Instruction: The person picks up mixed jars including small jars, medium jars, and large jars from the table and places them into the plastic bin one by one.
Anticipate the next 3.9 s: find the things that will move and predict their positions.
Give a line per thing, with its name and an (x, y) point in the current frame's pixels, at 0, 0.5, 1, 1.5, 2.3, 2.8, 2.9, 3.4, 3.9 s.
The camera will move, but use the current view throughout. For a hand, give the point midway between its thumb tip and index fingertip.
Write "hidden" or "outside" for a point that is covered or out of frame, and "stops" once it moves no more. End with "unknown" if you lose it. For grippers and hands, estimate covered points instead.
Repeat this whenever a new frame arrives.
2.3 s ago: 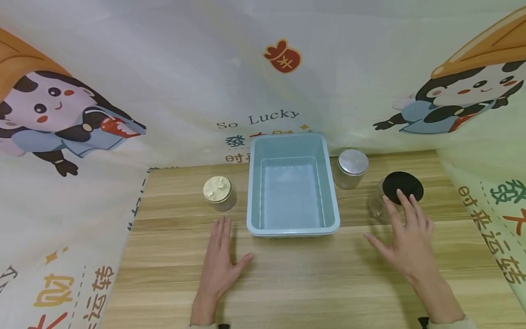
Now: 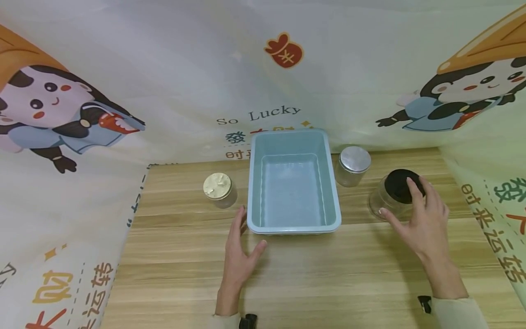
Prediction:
left hand: (249, 219) (252, 217) (251, 214) (252, 212) (253, 204) (255, 200) stops
right hand: (379, 193) (380, 189) (384, 186) (387, 184) (390, 184) (390, 185) (389, 185) (383, 188) (383, 187)

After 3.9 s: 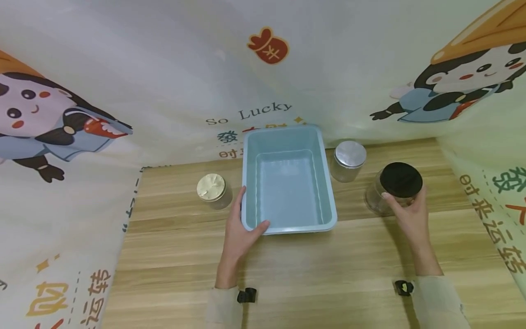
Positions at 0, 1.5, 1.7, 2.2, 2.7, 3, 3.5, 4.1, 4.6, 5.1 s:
right hand: (379, 183) (380, 183) (383, 181) (386, 176) (382, 177) (384, 177) (384, 176) (385, 173) stops

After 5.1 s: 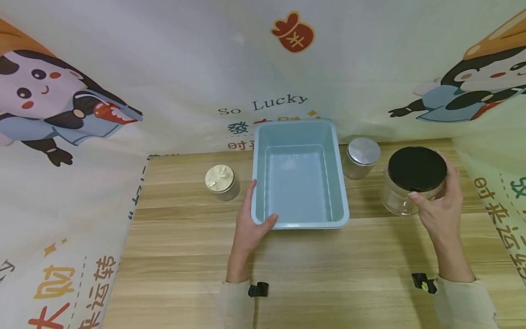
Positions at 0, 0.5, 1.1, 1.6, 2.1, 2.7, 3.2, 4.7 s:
large clear jar with black lid: (413, 180) (409, 180) (402, 177) (400, 174) (389, 172) (382, 173) (374, 173) (360, 174)
right hand: (402, 171) (399, 171) (392, 167) (389, 165) (378, 164) (371, 168) (357, 173) (345, 174)

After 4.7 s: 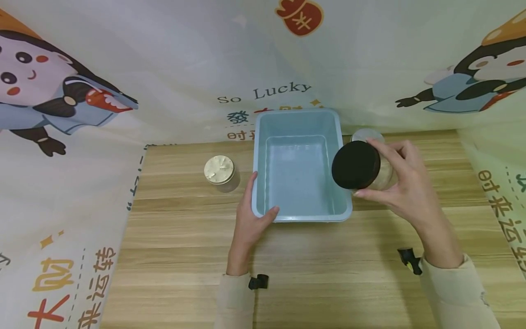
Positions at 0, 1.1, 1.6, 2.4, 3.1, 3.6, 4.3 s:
large clear jar with black lid: (366, 168) (357, 170) (354, 170) (349, 171) (346, 171) (341, 173) (340, 172)
right hand: (350, 167) (340, 170) (335, 170) (329, 171) (326, 171) (321, 173) (320, 173)

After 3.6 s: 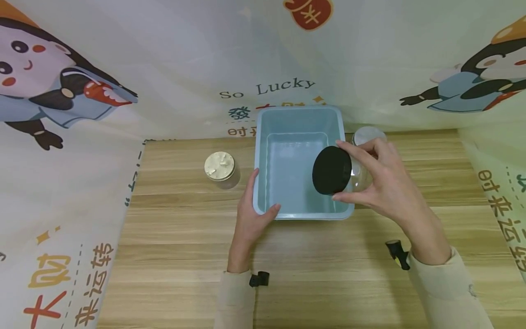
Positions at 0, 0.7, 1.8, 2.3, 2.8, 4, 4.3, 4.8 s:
large clear jar with black lid: (346, 171) (344, 171) (337, 171) (334, 172) (331, 174) (316, 175) (314, 175) (310, 175)
right hand: (325, 171) (324, 171) (316, 172) (312, 172) (308, 175) (293, 176) (291, 176) (287, 176)

